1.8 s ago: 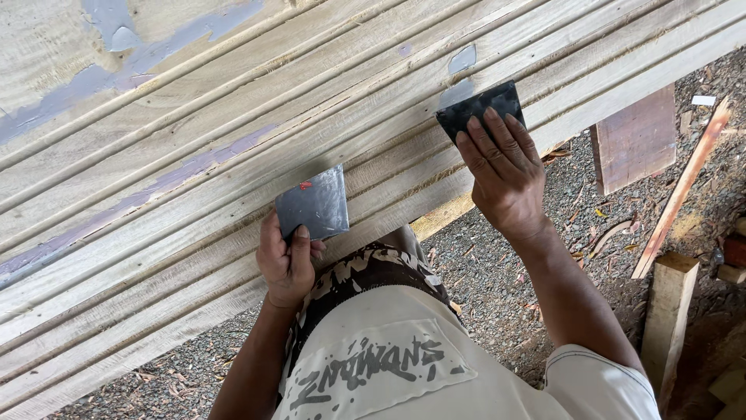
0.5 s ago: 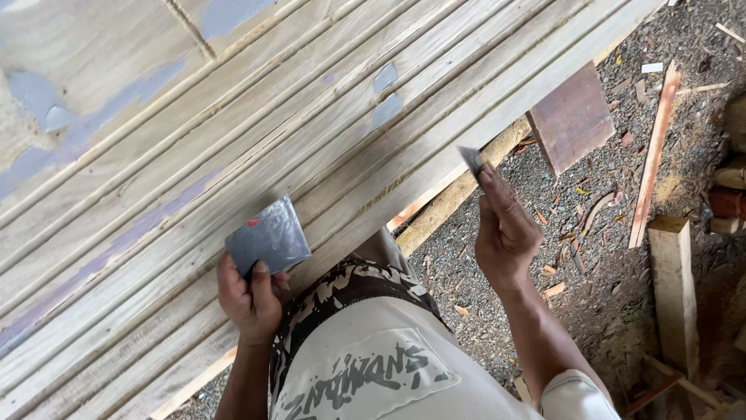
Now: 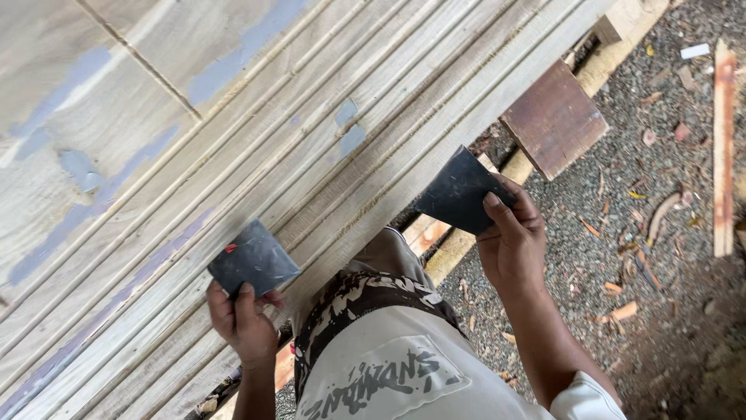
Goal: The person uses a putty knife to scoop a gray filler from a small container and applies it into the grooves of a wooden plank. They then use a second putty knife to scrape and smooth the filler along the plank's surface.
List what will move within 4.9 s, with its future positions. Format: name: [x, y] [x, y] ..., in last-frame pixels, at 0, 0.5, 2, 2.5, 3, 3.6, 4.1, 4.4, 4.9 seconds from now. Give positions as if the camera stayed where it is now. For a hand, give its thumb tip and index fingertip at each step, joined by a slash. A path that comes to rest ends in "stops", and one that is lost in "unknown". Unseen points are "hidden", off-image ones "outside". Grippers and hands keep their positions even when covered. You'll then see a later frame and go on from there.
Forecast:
metal scraper blade with red mark: [253, 261] [276, 253] [221, 276] [213, 272] [174, 297] [185, 279] [201, 287] [240, 281] [239, 278]
plain dark metal scraper blade: [463, 192] [360, 252] [325, 166] [282, 239] [273, 202] [206, 225] [244, 201] [183, 47] [190, 31]
left hand: [247, 285]/[233, 263] [272, 286]/[260, 269] [230, 307]/[208, 290] [227, 299]/[213, 291] [192, 328]/[181, 313] [197, 305]/[173, 290] [215, 306]/[195, 305] [249, 300]/[232, 298] [249, 297]/[233, 295]
right hand: [489, 200]/[492, 179] [383, 280]/[369, 268] [353, 162]/[343, 134] [320, 244]/[292, 232] [306, 210]/[278, 206] [203, 218]/[183, 213] [238, 188]/[218, 181] [206, 30]/[184, 38] [214, 21]/[194, 30]

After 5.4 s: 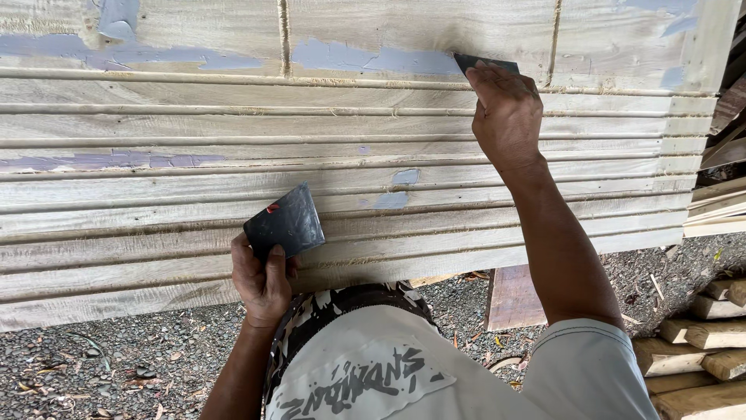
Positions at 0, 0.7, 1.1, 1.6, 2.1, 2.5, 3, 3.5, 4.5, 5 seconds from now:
metal scraper blade with red mark: [284, 224] [282, 226] [284, 224] [293, 228] [322, 271] [193, 320] [215, 327] [372, 328] [384, 354] [389, 353]
plain dark metal scraper blade: [485, 66] [495, 55] [525, 79] [431, 238] [471, 313] [385, 333] [373, 340] [500, 368] [564, 346] [569, 344]
left hand: [275, 246]/[267, 233] [272, 248]/[263, 232] [275, 249]/[267, 233] [282, 250]/[277, 236] [303, 288]/[297, 265] [188, 346]/[185, 337] [205, 361]/[204, 333] [357, 345]/[371, 340] [382, 362]/[379, 354] [383, 359]/[388, 354]
right hand: [486, 86]/[471, 72] [491, 79]/[475, 71] [538, 91]/[539, 68] [452, 222]/[454, 210] [490, 304]/[486, 293] [400, 328]/[400, 309] [396, 340]/[395, 325] [521, 372]/[505, 351] [583, 344]/[571, 338] [589, 340]/[579, 332]

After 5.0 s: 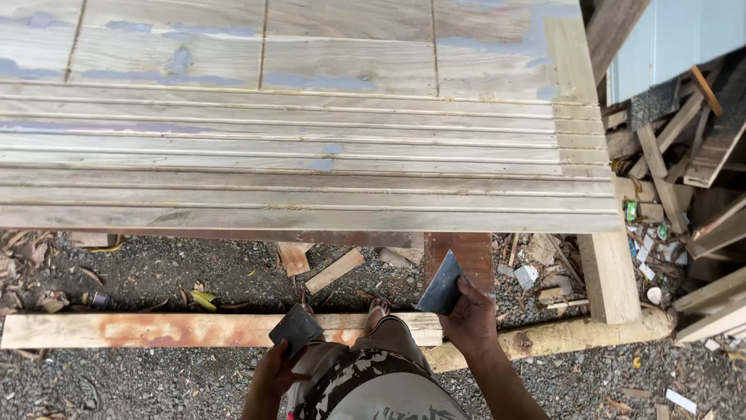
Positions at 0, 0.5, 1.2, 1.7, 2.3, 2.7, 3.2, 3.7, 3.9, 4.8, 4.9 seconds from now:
metal scraper blade with red mark: [296, 329] [172, 318] [100, 362] [91, 402] [31, 396] outside outside [12, 211] [20, 205] [0, 194] outside
plain dark metal scraper blade: [442, 286] [289, 266] [117, 234] [78, 154] [111, 162] [229, 151] [291, 157] [255, 146] [201, 100] [85, 95] [93, 91]
left hand: [286, 332]/[297, 332] [163, 323]/[173, 320] [85, 367]/[101, 362] [77, 410]/[93, 396] [10, 408]/[30, 392] outside outside outside outside/[3, 203] outside outside
right hand: [461, 279]/[452, 272] [298, 257]/[294, 248] [112, 226]/[122, 215] [69, 144]/[79, 140] [113, 152]/[113, 149] [229, 147]/[238, 143] [286, 160]/[305, 151] [242, 144]/[274, 137] [191, 110]/[208, 100] [98, 94]/[80, 87] [111, 86]/[89, 82]

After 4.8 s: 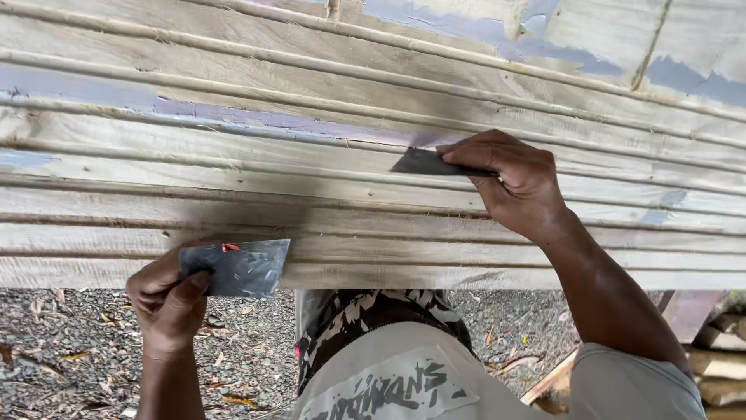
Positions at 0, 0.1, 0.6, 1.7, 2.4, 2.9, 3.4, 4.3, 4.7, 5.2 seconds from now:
metal scraper blade with red mark: [235, 268] [218, 263] [211, 270] [222, 267] [221, 267] [218, 266] [214, 268] [213, 268] [209, 267] [206, 269]
plain dark metal scraper blade: [437, 163] [464, 169] [418, 162] [410, 161] [431, 165] [447, 161] [436, 162] [432, 162] stops
left hand: [200, 281]/[209, 270] [184, 278]/[191, 263] [179, 291]/[186, 281] [189, 282]/[197, 290] [188, 282]/[199, 291] [187, 279]/[197, 295] [186, 284]/[189, 299] [183, 284]/[182, 302] [181, 286]/[181, 303] [175, 289]/[182, 303]
right hand: [462, 167]/[448, 161] [502, 172]/[480, 165] [453, 163]/[442, 156] [451, 156]/[429, 152] [477, 159]/[448, 154] [494, 161]/[465, 153] [482, 161]/[457, 155] [472, 156]/[454, 152] [484, 157]/[459, 153] [470, 153]/[455, 149]

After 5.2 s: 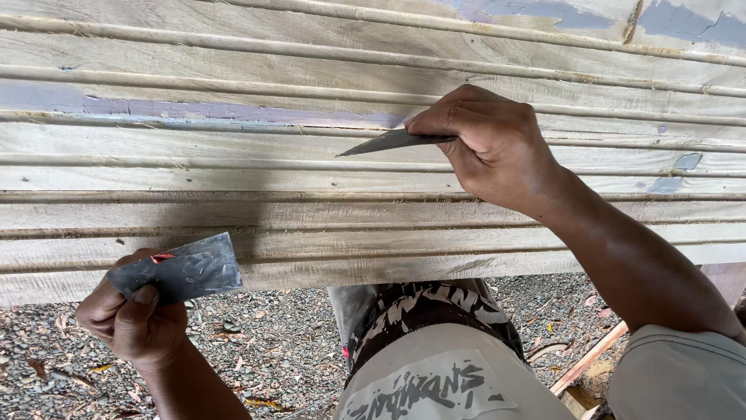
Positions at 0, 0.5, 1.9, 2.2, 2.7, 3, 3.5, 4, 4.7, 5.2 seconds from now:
metal scraper blade with red mark: [177, 270] [180, 267] [168, 263] [167, 264] [165, 263] [158, 264] [155, 263] [153, 264] [146, 264] [140, 264]
plain dark metal scraper blade: [396, 141] [437, 129] [442, 146] [456, 143] [466, 145] [448, 142] [450, 144] [456, 144] [487, 151] [478, 149]
left hand: [144, 290]/[154, 304] [145, 287]/[156, 300] [137, 287]/[146, 286] [136, 288]/[147, 294] [129, 288]/[142, 293] [126, 288]/[136, 285] [126, 285]/[133, 275] [122, 290]/[124, 276] [118, 289]/[117, 281] [110, 289]/[108, 288]
right hand: [439, 132]/[420, 128] [465, 125]/[452, 121] [492, 138]/[468, 136] [502, 136]/[476, 129] [506, 137]/[488, 133] [493, 138]/[472, 132] [496, 134]/[474, 130] [499, 141]/[480, 133] [528, 147]/[511, 139] [518, 145]/[500, 140]

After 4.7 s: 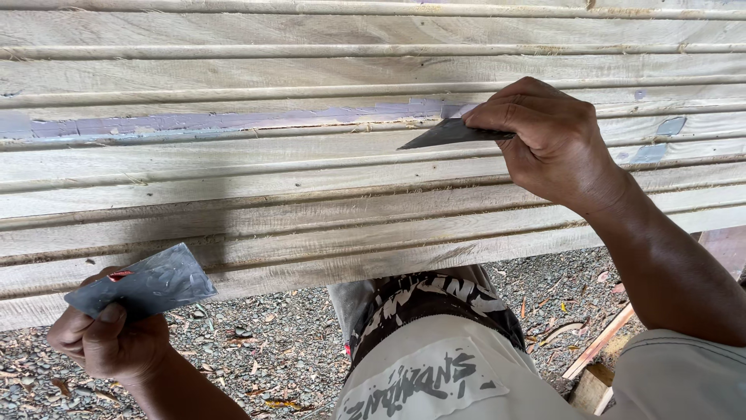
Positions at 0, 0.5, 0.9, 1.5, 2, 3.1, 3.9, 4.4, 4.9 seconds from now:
metal scraper blade with red mark: [143, 283] [137, 284] [140, 284] [135, 283] [133, 284] [410, 229] [389, 224] stops
plain dark metal scraper blade: [451, 134] [443, 134] [432, 138] [438, 136] [446, 136] [560, 214] [564, 218] [549, 233] [548, 238]
left hand: [109, 312]/[108, 304] [102, 313]/[99, 312] [105, 309]/[109, 304] [101, 309]/[105, 308] [96, 313]/[88, 314] [406, 230]/[394, 234] [443, 130]/[454, 124] [372, 154]/[370, 143] [382, 142]/[397, 127]
right hand: [494, 125]/[473, 119] [484, 124]/[463, 121] [472, 128]/[456, 126] [488, 129]/[463, 123] [494, 127]/[469, 122] [576, 221]/[559, 220] [569, 227]/[560, 225] [565, 225]/[547, 230] [565, 227]/[544, 236]

